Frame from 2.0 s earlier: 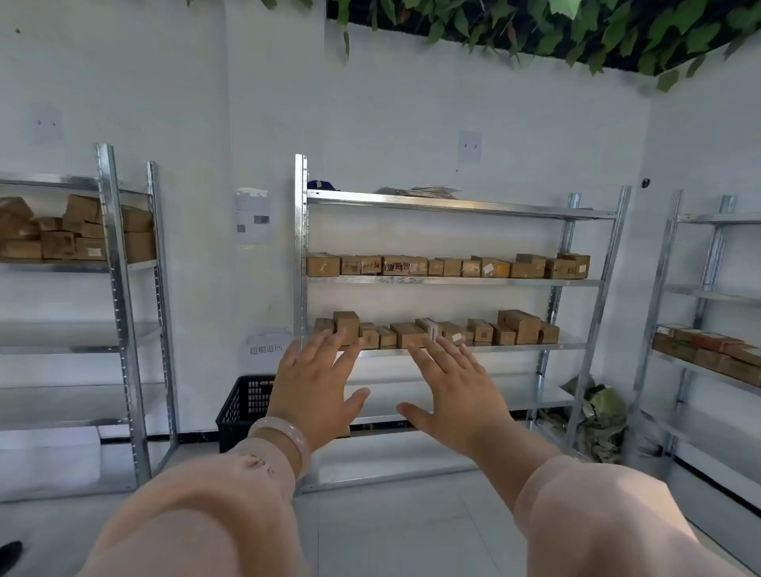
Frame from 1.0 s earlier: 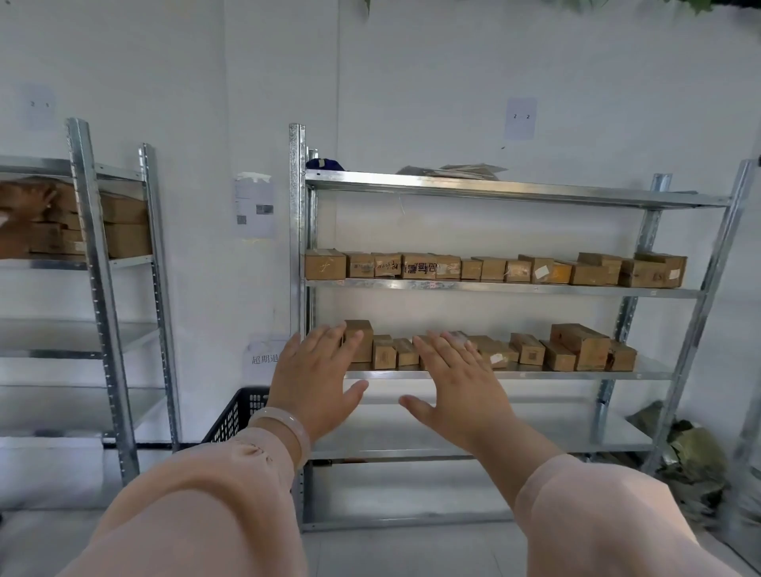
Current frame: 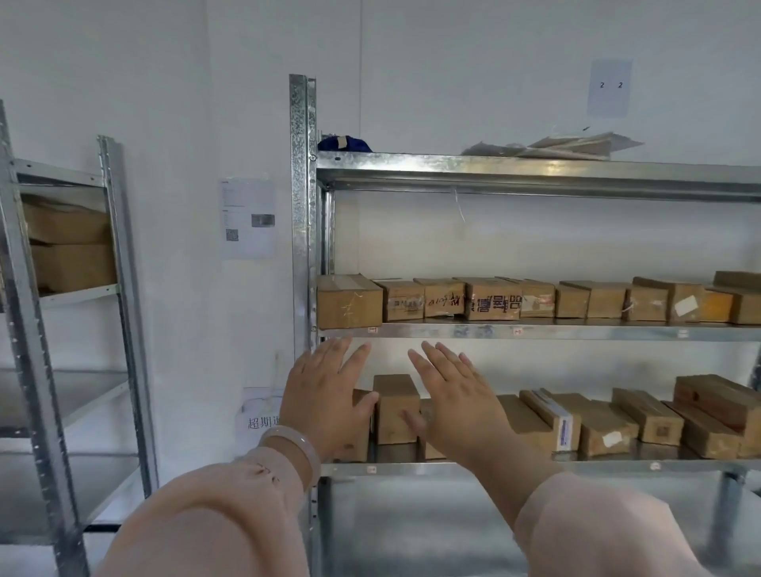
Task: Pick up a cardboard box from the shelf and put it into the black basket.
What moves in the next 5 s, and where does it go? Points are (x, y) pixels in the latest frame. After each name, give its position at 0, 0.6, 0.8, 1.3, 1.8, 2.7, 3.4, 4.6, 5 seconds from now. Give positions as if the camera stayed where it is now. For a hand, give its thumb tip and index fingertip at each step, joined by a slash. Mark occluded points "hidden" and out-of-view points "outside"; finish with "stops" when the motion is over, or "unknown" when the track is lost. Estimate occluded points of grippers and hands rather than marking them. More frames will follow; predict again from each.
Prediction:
long cardboard box with 7786 shipping label: (350, 301) (350, 301) (350, 299) (350, 300) (351, 285) (404, 268) (374, 292) (264, 451) (209, 460)
left hand: (377, 386)/(366, 335) (368, 323)/(355, 293) (353, 315)/(338, 288) (336, 297)/(324, 288) (338, 300)/(328, 286) (397, 294)/(386, 277) (368, 316)/(345, 293) (258, 494)/(241, 456) (189, 496)/(182, 463)
right hand: (399, 401)/(411, 341) (387, 323)/(393, 289) (375, 312)/(382, 282) (378, 293)/(381, 284) (388, 297)/(384, 292) (419, 299)/(430, 275) (401, 317)/(412, 289) (278, 485)/(285, 441) (217, 484)/(233, 448)

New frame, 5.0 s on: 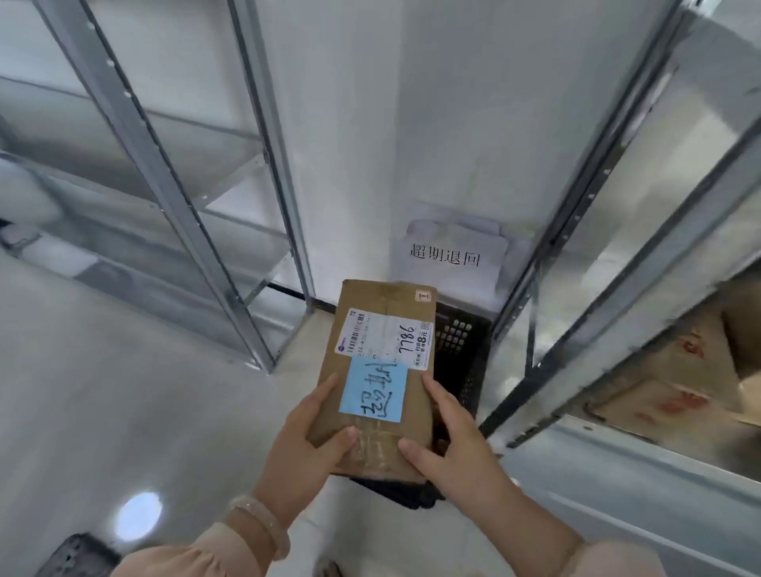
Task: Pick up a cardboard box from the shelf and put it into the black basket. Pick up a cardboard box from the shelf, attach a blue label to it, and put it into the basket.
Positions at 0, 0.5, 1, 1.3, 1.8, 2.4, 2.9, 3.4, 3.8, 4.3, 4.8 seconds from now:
long cardboard box with 7786 shipping label: (380, 376) (391, 362) (398, 357) (395, 361) (395, 341) hidden hidden hidden hidden hidden hidden
left hand: (351, 432)/(338, 378) (372, 392)/(372, 359) (386, 375)/(382, 354) (385, 378)/(380, 359) (392, 364)/(387, 336) (478, 367)/(485, 294) unknown
right hand: (399, 443)/(425, 371) (395, 402)/(417, 365) (400, 385)/(419, 362) (404, 389)/(423, 365) (402, 379)/(419, 340) (487, 423)/(548, 339) unknown

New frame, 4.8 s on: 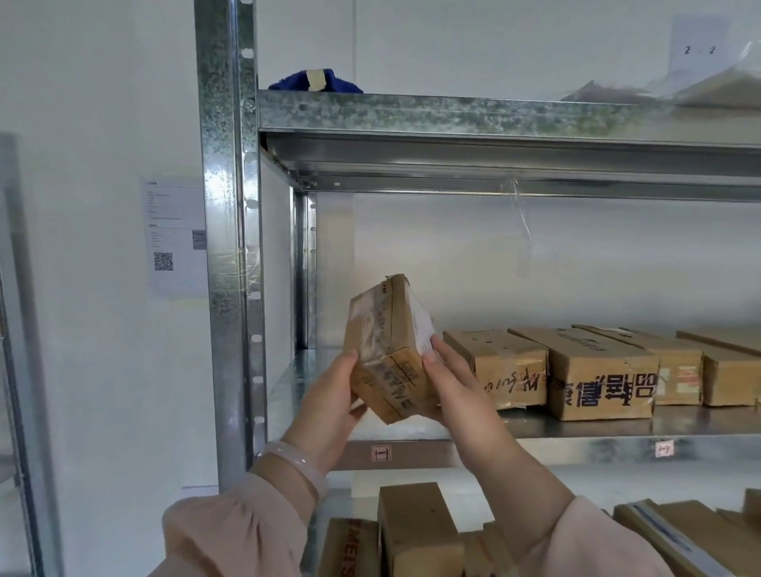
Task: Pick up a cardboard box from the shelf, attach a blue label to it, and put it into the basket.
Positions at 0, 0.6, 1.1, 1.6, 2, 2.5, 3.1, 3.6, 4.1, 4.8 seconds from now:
small cardboard box wrapped in clear tape: (392, 349) (371, 381) stops
cardboard box with black handwriting: (502, 368) (502, 368) (502, 368) (504, 359) (495, 309) (489, 323) (475, 334) (462, 285) (453, 290) (474, 300)
blue sticky label: hidden hidden hidden hidden (505, 399) (505, 399) (505, 399) (505, 399) (487, 395) (550, 310)
left hand: (357, 351)/(376, 349) (358, 389)/(352, 348) (451, 354)/(449, 310) (499, 378)/(488, 336) (506, 356)/(484, 315) (494, 336)/(472, 323) (458, 338)/(460, 333) (479, 308)/(421, 284) (461, 310)/(413, 284) (493, 333)/(441, 294)
right hand: (424, 351)/(428, 331) (381, 374)/(393, 345) (498, 354)/(504, 322) (551, 365)/(551, 325) (572, 315)/(552, 292) (548, 339)/(545, 300) (513, 357)/(515, 319) (498, 376)/(496, 352) (497, 390)/(478, 363) (562, 297)/(556, 303)

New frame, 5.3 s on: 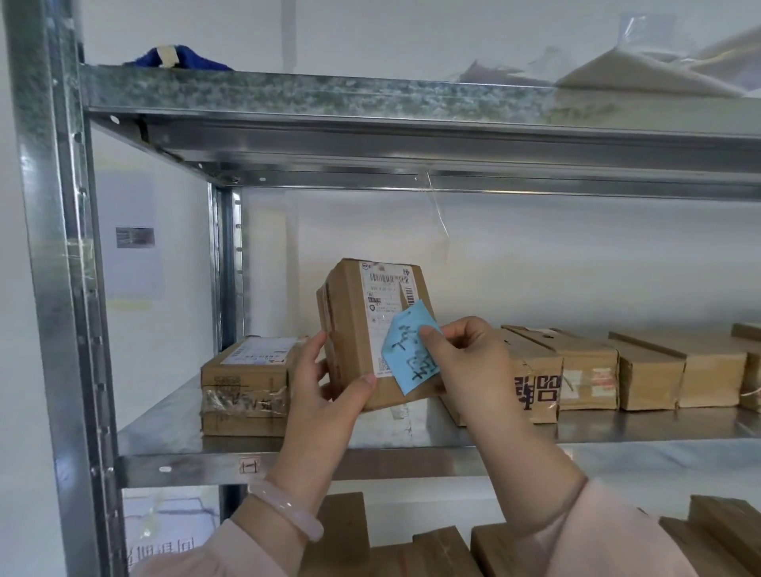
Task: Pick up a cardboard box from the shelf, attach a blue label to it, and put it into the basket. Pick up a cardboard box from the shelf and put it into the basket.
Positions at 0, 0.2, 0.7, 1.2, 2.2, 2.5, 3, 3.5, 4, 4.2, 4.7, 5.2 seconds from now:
cardboard box with black handwriting: (376, 333) (385, 342) (396, 356) (398, 372) outside outside outside outside outside outside outside hidden
blue sticky label: (411, 346) (409, 358) (424, 372) (419, 394) outside outside outside outside outside outside outside hidden
left hand: (374, 379)/(329, 328) (383, 394)/(336, 337) (410, 399)/(356, 351) (402, 428)/(349, 359) outside outside outside outside outside outside outside outside
right hand: (426, 324)/(436, 340) (420, 336)/(439, 356) (435, 355)/(449, 378) (390, 369)/(442, 294) outside outside outside outside outside outside outside outside

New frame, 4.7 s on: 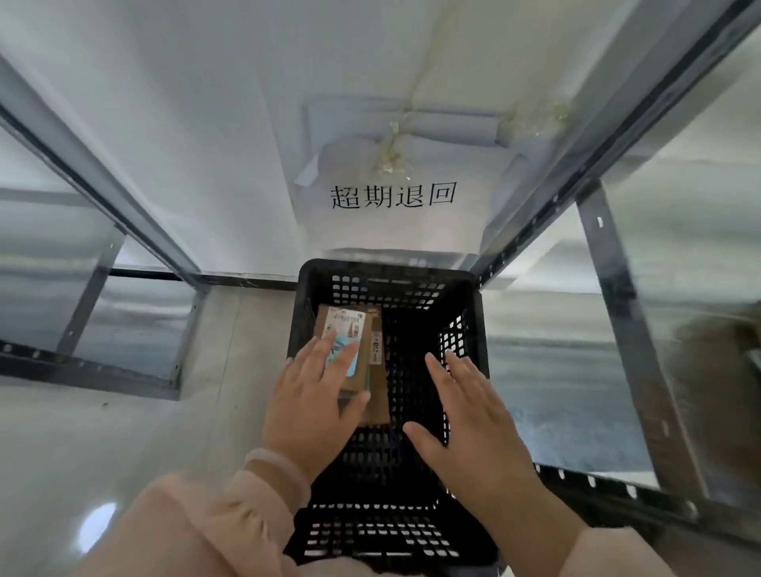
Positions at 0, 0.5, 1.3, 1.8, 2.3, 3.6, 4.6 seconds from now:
left hand: (364, 393)/(351, 341) outside unknown
right hand: (408, 416)/(434, 345) outside unknown

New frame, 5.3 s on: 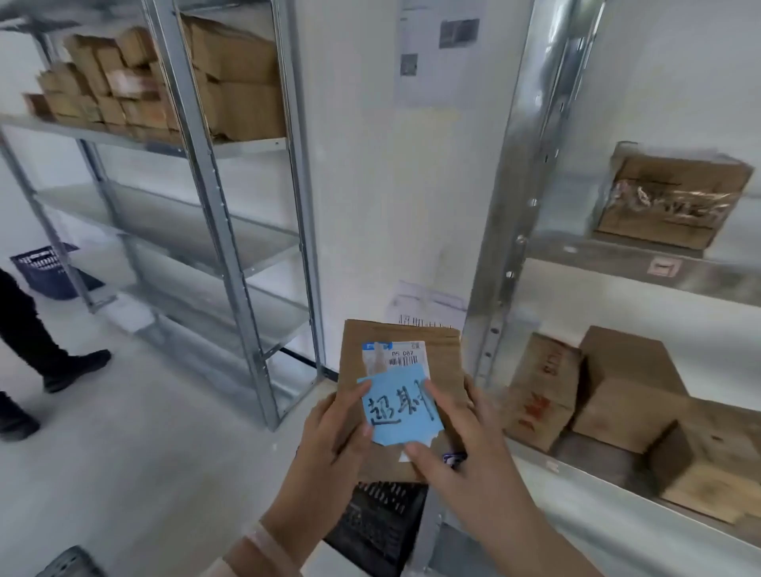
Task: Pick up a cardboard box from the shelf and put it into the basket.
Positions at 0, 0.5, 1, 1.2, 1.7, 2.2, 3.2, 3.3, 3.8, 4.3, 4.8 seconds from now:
wide cardboard box with bold blue characters: (401, 400) (357, 413) (383, 396) (401, 393) (424, 410) (416, 418) (404, 419) (404, 419) hidden hidden hidden
left hand: (365, 427)/(374, 388) (338, 445)/(339, 408) (368, 416)/(373, 389) (389, 412)/(393, 389) (414, 420)/(418, 402) (412, 432)/(417, 410) (511, 457)/(531, 406) (592, 488)/(612, 429) outside outside outside
right hand: (406, 450)/(424, 386) (354, 428)/(369, 388) (381, 402)/(401, 379) (393, 400)/(412, 383) (404, 411)/(423, 394) (401, 421)/(420, 403) (501, 492)/(557, 443) (582, 534)/(658, 480) outside outside outside

